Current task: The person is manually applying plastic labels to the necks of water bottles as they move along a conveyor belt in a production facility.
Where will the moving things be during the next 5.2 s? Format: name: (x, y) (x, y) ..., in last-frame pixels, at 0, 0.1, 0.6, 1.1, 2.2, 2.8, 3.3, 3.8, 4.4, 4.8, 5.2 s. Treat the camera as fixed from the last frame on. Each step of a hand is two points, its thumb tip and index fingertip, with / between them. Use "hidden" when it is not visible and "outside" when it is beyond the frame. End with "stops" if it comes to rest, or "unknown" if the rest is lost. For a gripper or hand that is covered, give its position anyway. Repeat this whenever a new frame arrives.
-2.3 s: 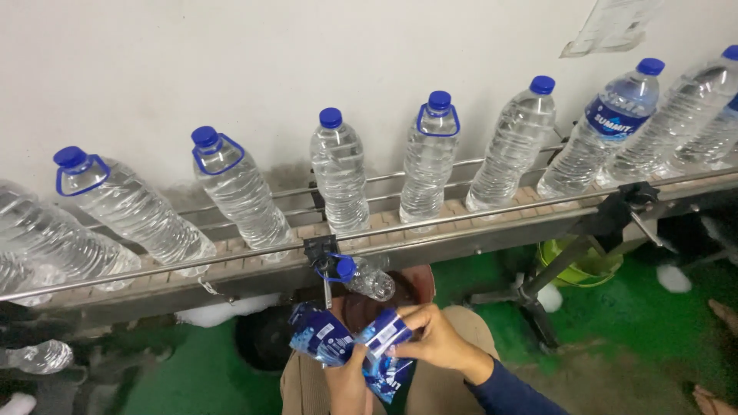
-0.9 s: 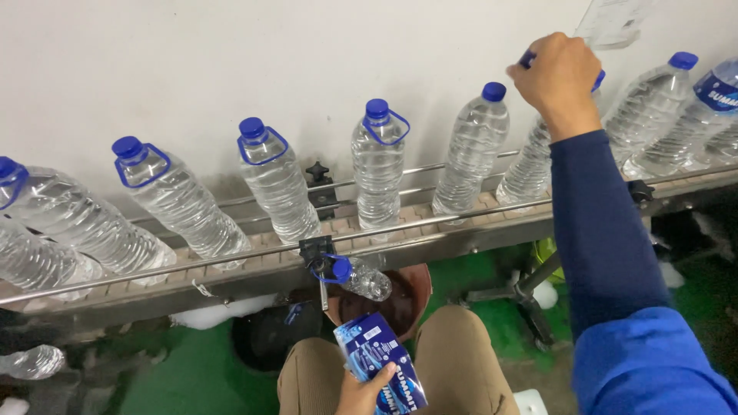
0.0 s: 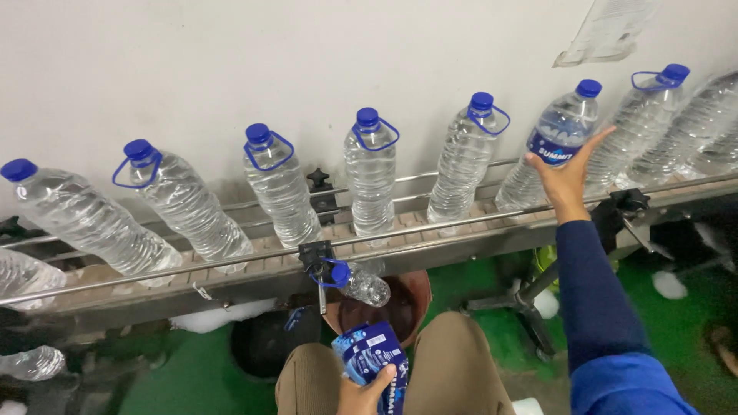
stack of blue plastic labels: (374, 361) (370, 360) (336, 350) (370, 365) (332, 350) (381, 366) (373, 358) (373, 366) (325, 354) (380, 364) (374, 359)
blue Summit sleeve label: (556, 143) (572, 138) (572, 138) (572, 138) hidden hidden hidden hidden hidden hidden hidden
blue Summit sleeve label: hidden hidden (375, 326) (351, 139) (636, 132) (636, 132) (636, 132) (636, 132) (636, 132) (636, 132) hidden
blue Summit sleeve label: hidden hidden hidden hidden (362, 344) (380, 110) (432, 119) (483, 135) (540, 144) stops
blue Summit sleeve label: hidden hidden hidden hidden hidden hidden hidden hidden (359, 341) (404, 106) (417, 127)
left hand: (393, 363)/(372, 360) (390, 356)/(367, 354) (363, 339)/(351, 331) (382, 364)/(388, 352) (369, 350)/(353, 336) (392, 371)/(405, 357) (392, 360)/(379, 347) (391, 364)/(369, 351) (347, 339)/(329, 327) (385, 363)/(403, 351) (387, 357)/(372, 346)
right hand: (526, 151)/(617, 129) (511, 167)/(603, 135) (408, 325)/(400, 325) (375, 145)/(380, 130) (378, 345)/(376, 331) (371, 116)/(383, 97) (425, 128)/(464, 76) (462, 144)/(550, 100) (373, 344)/(374, 337) (400, 112)/(413, 119) (408, 139)/(458, 71)

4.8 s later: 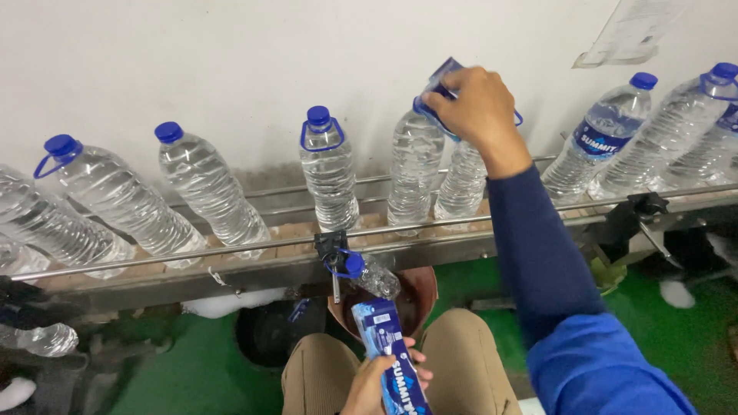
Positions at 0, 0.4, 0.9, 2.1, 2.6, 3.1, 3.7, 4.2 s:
stack of blue plastic labels: (390, 355) (384, 350) (364, 344) (374, 351) (314, 345) (357, 359) (359, 353) (302, 350)
blue Summit sleeve label: (439, 95) (446, 117) (575, 140) (575, 140) (575, 140) (575, 140) hidden hidden
blue Summit sleeve label: hidden hidden hidden (405, 142) (511, 156) stops
blue Summit sleeve label: hidden hidden hidden hidden (324, 339) (362, 115) (394, 152) (580, 143)
left hand: (396, 354)/(413, 344) (397, 348)/(382, 338) (385, 341)/(362, 319) (387, 350)/(376, 344) (354, 340)/(338, 329) (354, 351)/(376, 338) (373, 349)/(358, 342) (333, 342)/(324, 343)
right hand: (423, 104)/(435, 112) (428, 132)/(482, 65) (422, 227)/(485, 173) (400, 153)/(475, 96) (347, 357)/(342, 324) (368, 103)/(378, 114) (387, 161)/(463, 107) (335, 351)/(336, 340)

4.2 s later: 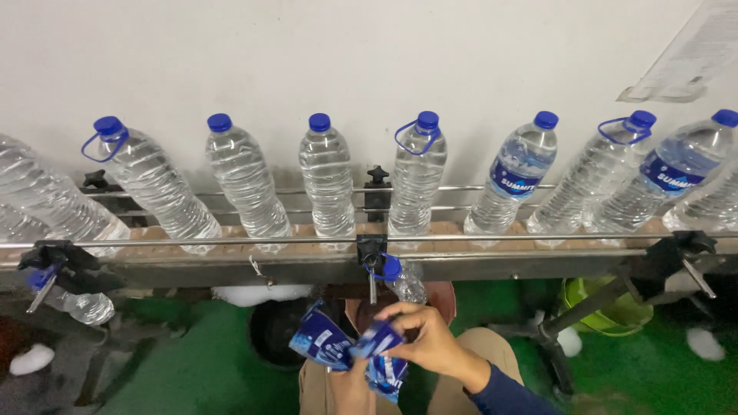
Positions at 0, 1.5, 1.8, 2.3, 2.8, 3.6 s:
stack of blue plastic labels: (338, 348) (394, 360) (397, 362) (413, 358) (419, 340) (428, 326)
blue Summit sleeve label: (377, 339) (484, 128) (510, 116) (564, 142) (621, 163) (621, 163)
left hand: (368, 344)/(359, 344) (408, 363)/(392, 359) (411, 364)/(395, 355) (428, 365)/(411, 355) (438, 337)/(419, 327) (446, 323)/(449, 342)
right hand: (378, 351)/(380, 341) (461, 111)/(480, 112) (525, 86)/(526, 80) (538, 154)/(623, 100) (525, 224)/(594, 182) (461, 324)/(447, 282)

